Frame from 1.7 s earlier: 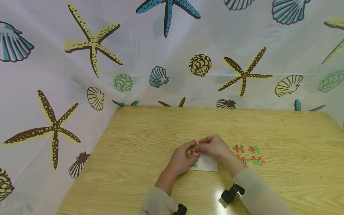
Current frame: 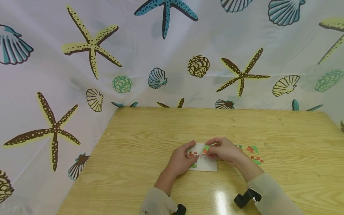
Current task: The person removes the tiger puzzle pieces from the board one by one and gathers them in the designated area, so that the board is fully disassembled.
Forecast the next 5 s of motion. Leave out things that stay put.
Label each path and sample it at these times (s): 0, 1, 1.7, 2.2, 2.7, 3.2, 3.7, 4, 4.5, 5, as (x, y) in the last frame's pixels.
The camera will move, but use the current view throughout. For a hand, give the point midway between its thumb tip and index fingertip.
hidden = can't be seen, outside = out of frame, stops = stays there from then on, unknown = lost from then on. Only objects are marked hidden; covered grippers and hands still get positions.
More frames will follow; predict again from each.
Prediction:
orange and green puzzle piece: (206, 150) (212, 159) (218, 163) (222, 166) (224, 168) stops
right hand: (193, 144) (200, 149) (206, 155) (211, 157) (212, 160) (212, 162) (212, 160) (210, 160) (203, 155) (197, 153)

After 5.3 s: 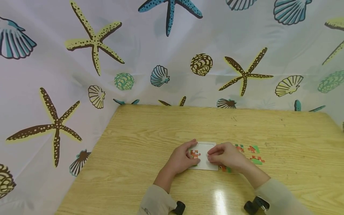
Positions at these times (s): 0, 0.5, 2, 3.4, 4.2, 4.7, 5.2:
orange and white puzzle piece: (195, 154) (195, 154) (194, 153) (203, 153) (214, 153) (221, 155) (226, 160)
right hand: (195, 151) (191, 150) (187, 147) (195, 146) (205, 146) (211, 148) (216, 151)

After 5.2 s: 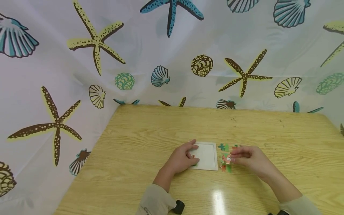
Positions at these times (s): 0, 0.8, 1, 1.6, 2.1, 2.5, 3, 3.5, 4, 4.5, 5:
orange and white puzzle piece: (226, 160) (235, 165) (237, 166) (240, 168) stops
right hand: (216, 151) (223, 157) (225, 157) (228, 159) (227, 158) (228, 158) (226, 157) (218, 155) (207, 153) (200, 153) (193, 154)

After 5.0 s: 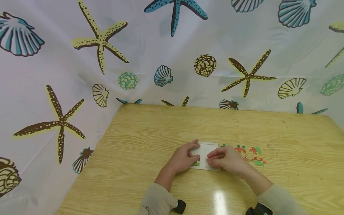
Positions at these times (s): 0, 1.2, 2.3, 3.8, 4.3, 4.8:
light green puzzle corner piece: (197, 164) (197, 163) (200, 162) (220, 166) (226, 166) (231, 167)
right hand: (195, 154) (188, 151) (189, 151) (209, 156) (216, 158) (220, 160)

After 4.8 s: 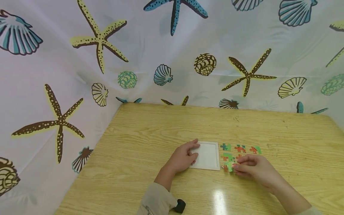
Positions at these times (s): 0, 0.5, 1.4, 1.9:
light green puzzle corner piece: (231, 167) (238, 169) (251, 169) (255, 170)
right hand: (220, 159) (227, 161) (238, 161) (242, 163)

